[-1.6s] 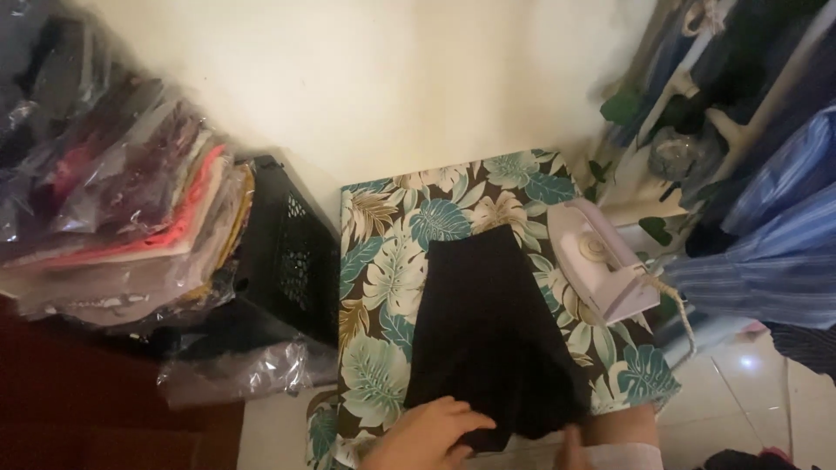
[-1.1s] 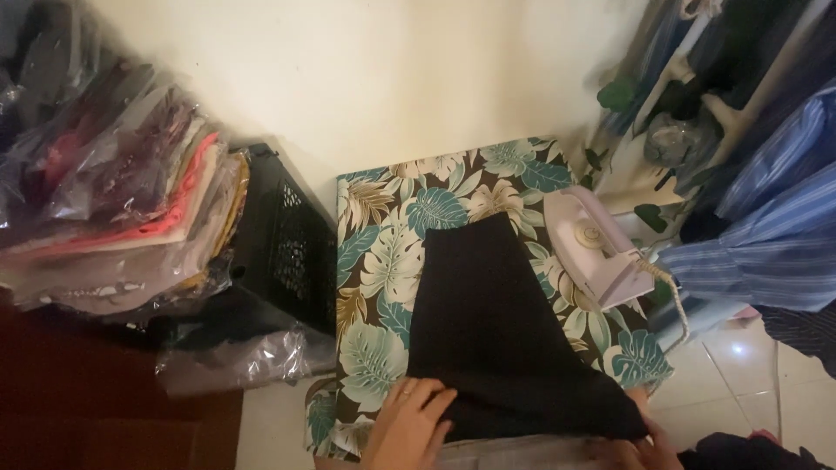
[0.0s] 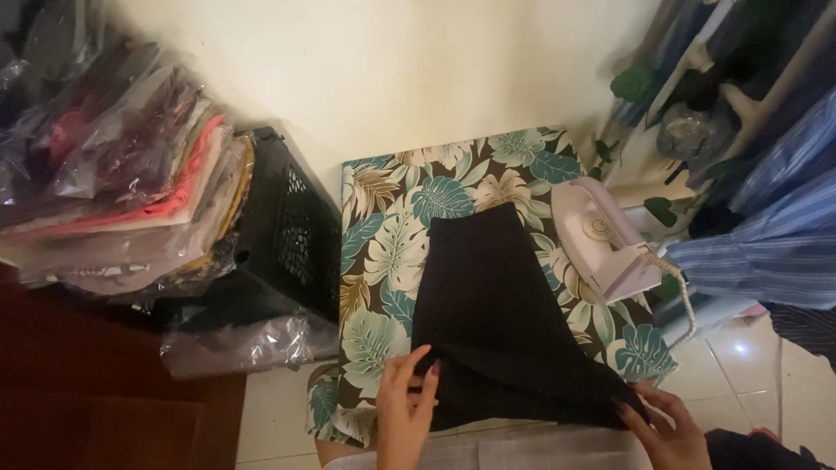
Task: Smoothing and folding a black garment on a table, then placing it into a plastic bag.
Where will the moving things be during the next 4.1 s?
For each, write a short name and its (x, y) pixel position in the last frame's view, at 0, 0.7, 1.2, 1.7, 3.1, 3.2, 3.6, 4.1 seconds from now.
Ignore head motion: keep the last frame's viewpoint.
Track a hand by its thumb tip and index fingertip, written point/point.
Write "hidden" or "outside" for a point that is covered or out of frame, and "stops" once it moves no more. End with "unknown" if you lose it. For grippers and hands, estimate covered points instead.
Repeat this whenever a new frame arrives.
left hand: (431, 371)/(429, 347) (455, 364)/(421, 332) (463, 353)/(418, 321) (444, 352)/(440, 327) (411, 444)/(430, 418) (397, 438)/(415, 418) (422, 445)/(430, 424) (419, 444)/(429, 427)
right hand: (625, 406)/(634, 393) (630, 399)/(632, 388) (628, 384)/(624, 379) (630, 389)/(625, 382) (630, 429)/(642, 376) (651, 435)/(649, 373) (643, 427)/(652, 385) (628, 426)/(627, 419)

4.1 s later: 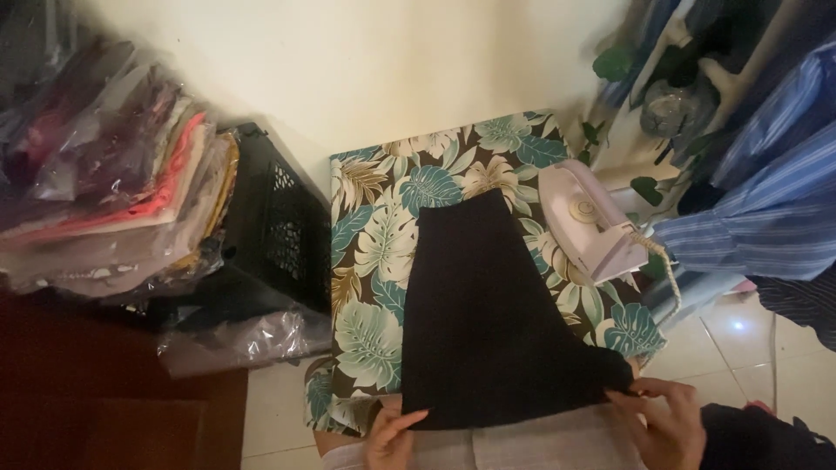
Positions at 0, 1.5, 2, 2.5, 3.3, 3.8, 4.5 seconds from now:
black shorts: (485, 321) (485, 320) (486, 322) (487, 324) (478, 308) (470, 293) (472, 296)
left hand: (414, 429)/(423, 411) (432, 425)/(413, 413) unknown
right hand: (617, 402)/(615, 395) (541, 419)/(533, 410) unknown

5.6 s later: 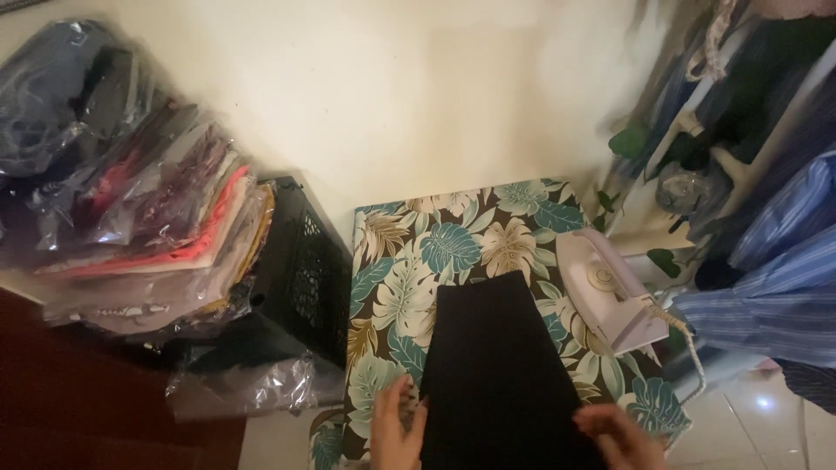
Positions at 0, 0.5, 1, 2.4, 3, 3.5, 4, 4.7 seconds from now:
black shorts: (496, 383) (566, 359) (567, 386) (478, 298) (469, 301) (478, 332) (475, 332) (473, 317)
left hand: (423, 406)/(412, 377) (532, 367)/(535, 373) (529, 428)/(516, 398) (334, 372)/(331, 369) (352, 384)/(329, 357) (450, 460)/(441, 417) (434, 426)/(442, 410) (411, 393)/(432, 386)

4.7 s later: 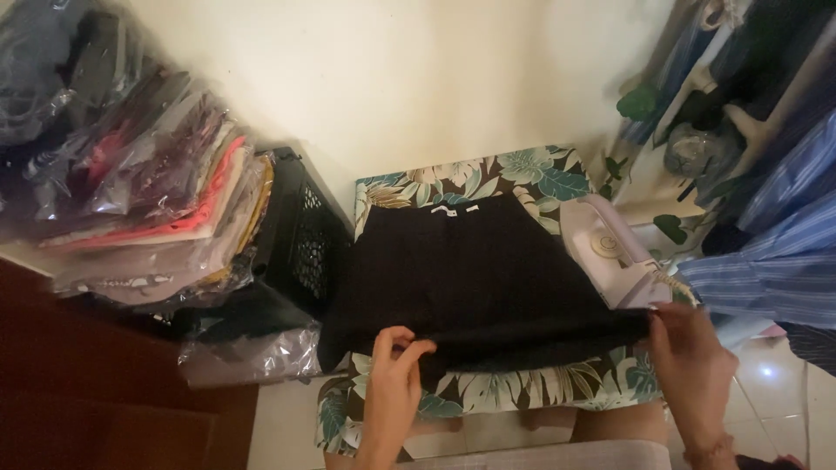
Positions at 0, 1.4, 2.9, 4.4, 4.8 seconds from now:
left hand: (411, 362)/(431, 356) (428, 341)/(417, 343) (429, 408)/(427, 401) (492, 402)/(485, 383) (468, 397)/(490, 381)
right hand: (659, 323)/(655, 310) (575, 327)/(563, 303) (630, 392)/(618, 368) (592, 373)/(578, 353) (605, 381)/(585, 365)

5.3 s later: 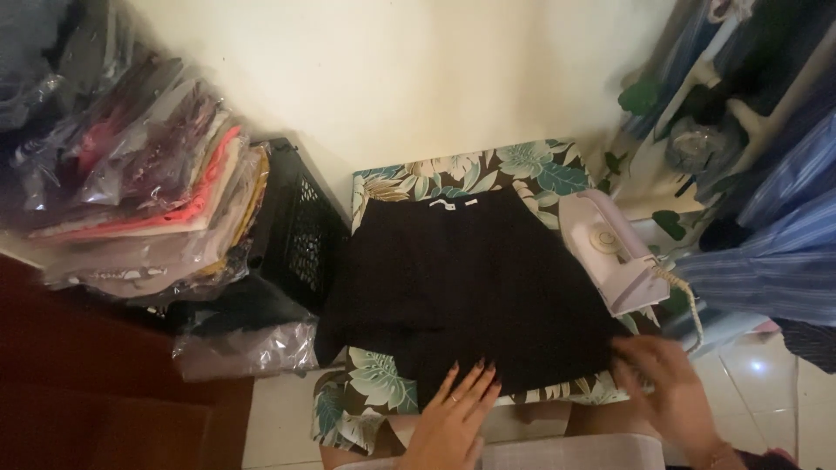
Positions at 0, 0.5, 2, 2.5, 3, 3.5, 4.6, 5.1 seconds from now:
black shorts: (470, 294) (474, 297) (515, 267) (523, 303) (536, 298) (533, 291) (530, 289) (506, 303)
left hand: (484, 434)/(501, 380) (492, 405)/(500, 377) (583, 332)/(596, 299) (631, 378)/(618, 347) (525, 195)/(498, 186) (533, 209)/(519, 202) (479, 230)/(455, 219) (429, 333)/(418, 329)
right hand: (617, 369)/(616, 345) (627, 346)/(633, 341) (629, 353)/(633, 336) (636, 355)/(639, 334) (618, 359)/(621, 343) (614, 359)/(615, 346) (631, 334)/(629, 333) (603, 366)/(603, 354)

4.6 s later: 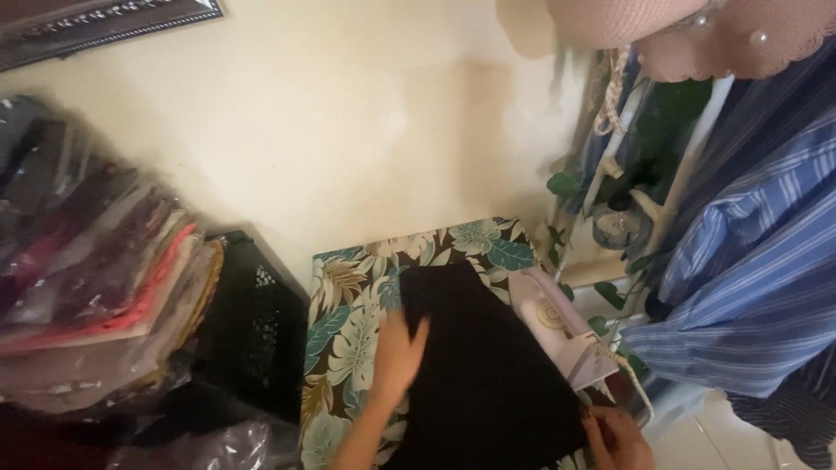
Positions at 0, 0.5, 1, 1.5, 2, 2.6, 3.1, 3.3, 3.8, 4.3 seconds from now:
black shorts: (483, 376) (463, 390) (457, 393) (450, 391) (446, 402) (458, 456) (432, 421) (432, 421) (434, 410) (426, 420)
left hand: (427, 320)/(406, 308) (383, 433)/(373, 428) (394, 412)/(375, 421) (392, 386)/(383, 410) (395, 410)/(401, 380) outside/(348, 436) (373, 393)/(360, 377) (371, 420)/(378, 376) (365, 399)/(360, 364) (425, 397)/(410, 356)
right hand: (586, 418)/(585, 417) (567, 452)/(568, 438) outside (523, 426)/(533, 417) (503, 393)/(507, 385) (595, 453)/(590, 391) (505, 393)/(514, 382) (519, 408)/(528, 384) (517, 418)/(526, 382) (441, 386)/(436, 350)

